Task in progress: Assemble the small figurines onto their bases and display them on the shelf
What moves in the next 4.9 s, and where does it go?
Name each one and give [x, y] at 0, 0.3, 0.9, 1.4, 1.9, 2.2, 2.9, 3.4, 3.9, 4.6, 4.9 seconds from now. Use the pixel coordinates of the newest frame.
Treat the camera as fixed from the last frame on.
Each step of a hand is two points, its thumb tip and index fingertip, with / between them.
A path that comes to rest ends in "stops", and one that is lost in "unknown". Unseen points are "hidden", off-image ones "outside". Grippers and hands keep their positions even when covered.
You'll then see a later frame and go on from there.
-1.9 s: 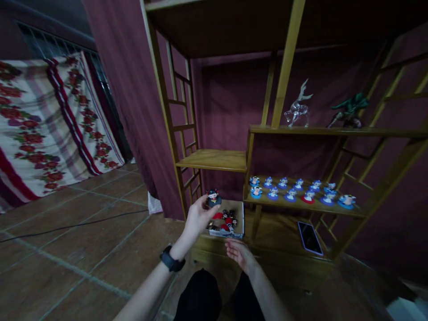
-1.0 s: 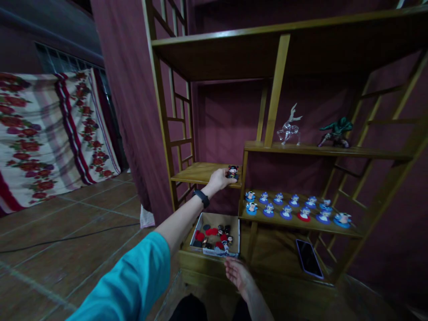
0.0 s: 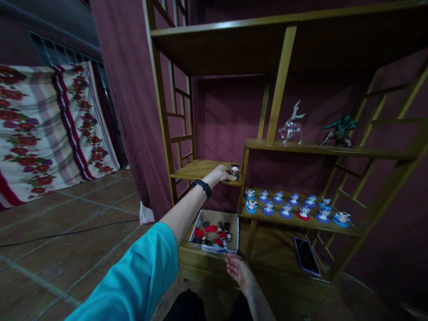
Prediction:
round red base: [223, 235] [223, 235] [223, 235] [223, 235] [223, 235] [223, 235] hidden hidden hidden [217, 229] [207, 231]
left hand: [237, 182]/[234, 178] [238, 181]/[235, 178] [238, 180]/[233, 179] [239, 179]/[232, 178] [237, 178]/[231, 178] [236, 178]/[231, 176] [213, 237]/[218, 235] [221, 243]/[222, 238] [221, 239]/[224, 232] [216, 228]/[217, 229] [207, 232]/[206, 227]
right hand: [232, 259]/[230, 257] [233, 260]/[231, 257] [231, 258]/[230, 256] [227, 259]/[226, 258] [227, 260]/[226, 259] [227, 261]/[225, 260] [225, 239]/[221, 237] [221, 244]/[218, 241] [227, 236]/[224, 230] [215, 232]/[214, 226] [230, 228]/[228, 225]

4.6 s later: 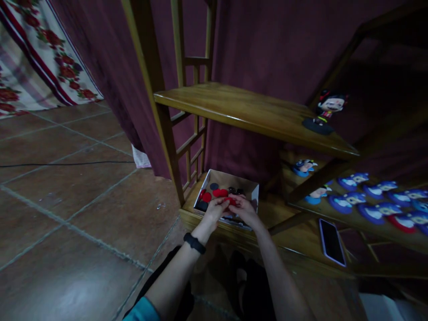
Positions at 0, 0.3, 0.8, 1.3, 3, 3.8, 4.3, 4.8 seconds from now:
round red base: [232, 202] [216, 200] [213, 199] [216, 202] [222, 205] stops
white-haired cat-eared figurine: hidden [242, 209] [241, 209] [239, 205] [228, 199] stops
left hand: [231, 201]/[232, 201] [217, 201]/[216, 195] [215, 201]/[213, 194] [217, 200]/[217, 197] [220, 195]/[227, 200] [222, 197]/[228, 198] [223, 198]/[224, 198] [222, 199]/[224, 199]
right hand: [229, 205]/[228, 196] [247, 199]/[244, 195] [242, 212]/[237, 204] [241, 216]/[235, 209] [229, 197]/[229, 198] [228, 198]/[230, 201] [228, 200]/[230, 200] [227, 202]/[227, 200]

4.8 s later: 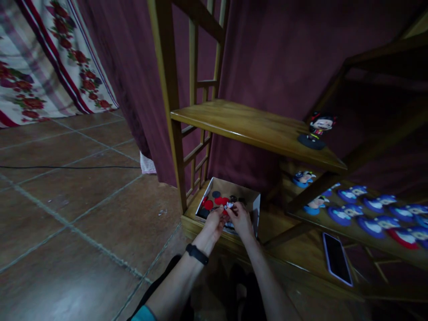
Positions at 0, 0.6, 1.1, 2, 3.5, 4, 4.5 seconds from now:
round red base: [225, 215] [225, 214] [226, 210] [237, 132] hidden [260, 117] [260, 117]
white-haired cat-eared figurine: [229, 206] [227, 207] [225, 204] [236, 117] hidden [262, 107] [262, 107]
left hand: [224, 206]/[226, 207] [227, 209]/[227, 208] [231, 212]/[230, 204] [291, 135]/[269, 110] unknown
right hand: [229, 209]/[229, 207] [229, 210]/[228, 207] [233, 207]/[230, 204] [239, 208]/[235, 206] [253, 206]/[250, 203] [252, 207]/[247, 202] [246, 214]/[241, 208]

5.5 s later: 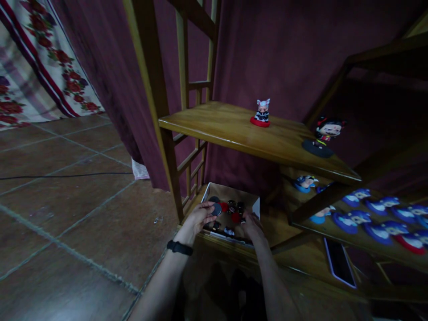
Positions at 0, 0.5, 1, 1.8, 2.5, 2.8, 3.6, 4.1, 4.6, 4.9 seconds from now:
round dark grey base: [216, 209] [217, 209] [223, 210] [223, 211] [224, 213] [224, 216] [231, 211] [229, 213] hidden hidden
left hand: [215, 209]/[215, 205] [218, 203]/[225, 205] [220, 203]/[226, 205] [221, 202]/[227, 206] [220, 202]/[229, 205] [224, 207]/[230, 208] [227, 207]/[227, 203] [231, 212]/[229, 207] stops
right hand: [242, 222]/[240, 216] [236, 207]/[238, 202] [231, 209]/[233, 203] [230, 212]/[229, 205] [230, 214]/[226, 208] [229, 216]/[227, 203] [231, 216]/[231, 207] [232, 211]/[231, 209] stops

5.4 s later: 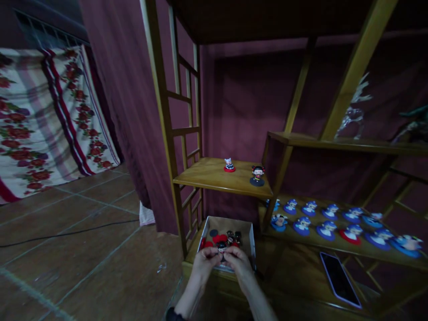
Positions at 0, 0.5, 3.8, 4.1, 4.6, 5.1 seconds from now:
round dark grey base: hidden [220, 260] [198, 168] stops
black-haired figurine with red hair ties: [221, 249] [220, 246] [199, 160] stops
left hand: [225, 255]/[222, 252] [224, 265]/[221, 250] [204, 172]/[198, 163] [204, 176]/[197, 159] [203, 242]/[204, 240] [204, 235]/[205, 233]

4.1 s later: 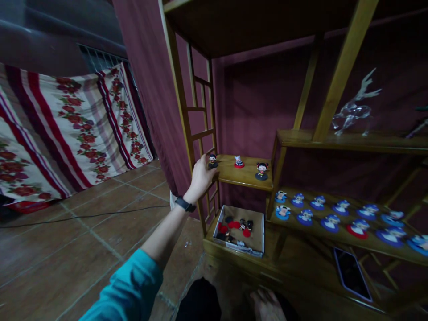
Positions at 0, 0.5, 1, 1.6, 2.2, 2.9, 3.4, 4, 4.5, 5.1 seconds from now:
left hand: [215, 171]/[210, 158] [217, 224]/[218, 222] [219, 219]/[220, 218] [223, 234]/[226, 235] [222, 229]/[226, 230] [228, 222]/[233, 219] [235, 229]/[240, 219] [237, 227]/[242, 220] [237, 227]/[242, 219] [233, 221]/[233, 216]

